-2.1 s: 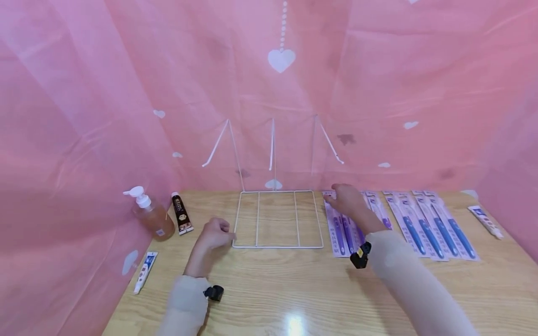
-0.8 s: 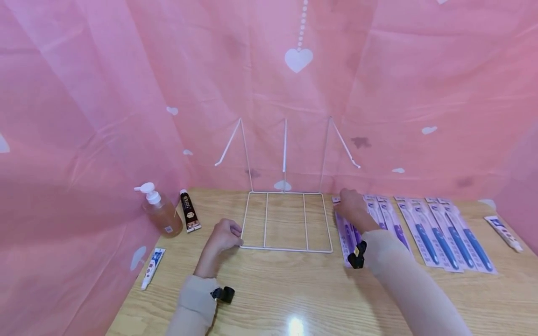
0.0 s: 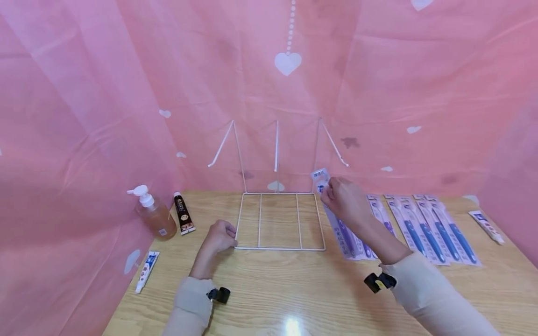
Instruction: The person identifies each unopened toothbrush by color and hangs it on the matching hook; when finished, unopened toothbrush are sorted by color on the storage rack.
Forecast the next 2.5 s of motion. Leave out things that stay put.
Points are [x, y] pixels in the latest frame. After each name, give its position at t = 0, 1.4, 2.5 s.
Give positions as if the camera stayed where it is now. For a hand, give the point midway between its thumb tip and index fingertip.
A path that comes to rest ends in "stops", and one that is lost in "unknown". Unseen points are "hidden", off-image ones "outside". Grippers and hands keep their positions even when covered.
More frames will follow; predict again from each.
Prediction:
purple toothbrush in packaging: [335, 215] [289, 198] [275, 157]
right hand: [339, 193] [295, 181] [287, 143]

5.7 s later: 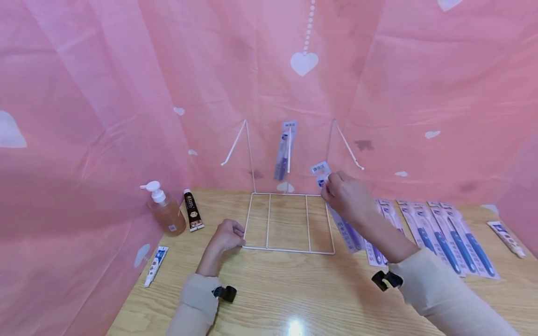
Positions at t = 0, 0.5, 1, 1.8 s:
purple toothbrush in packaging: [337, 209] [322, 202] [304, 207] [291, 183]
right hand: [339, 187] [329, 183] [310, 190] [301, 167]

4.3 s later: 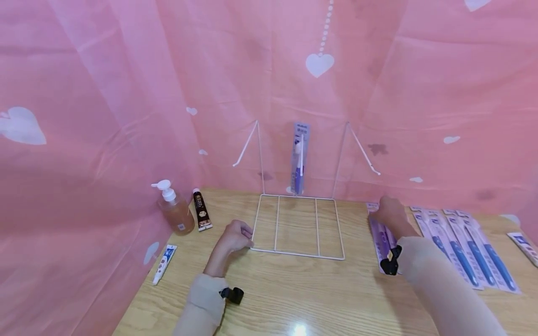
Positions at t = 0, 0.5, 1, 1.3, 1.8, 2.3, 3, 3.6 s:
purple toothbrush in packaging: [380, 239] [380, 238] [378, 236] [374, 231] [353, 222] [339, 214] [322, 212] [312, 191]
right hand: [385, 215] [382, 215] [379, 209] [375, 205] [354, 196] [343, 193] [327, 196] [318, 176]

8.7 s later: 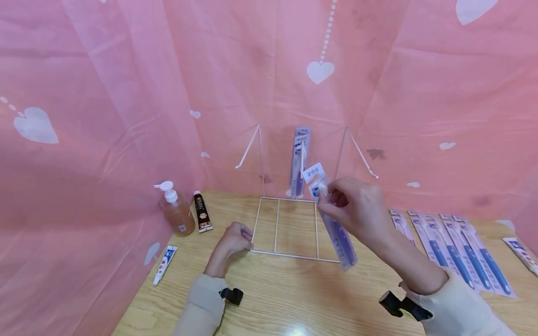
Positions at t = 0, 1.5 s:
purple toothbrush in packaging: [331, 217] [297, 175]
right hand: [336, 200] [310, 167]

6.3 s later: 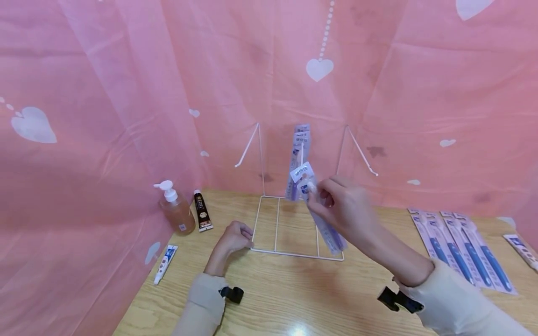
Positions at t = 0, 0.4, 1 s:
purple toothbrush in packaging: [319, 209] [314, 201] [301, 180]
right hand: [326, 197] [320, 189] [311, 170]

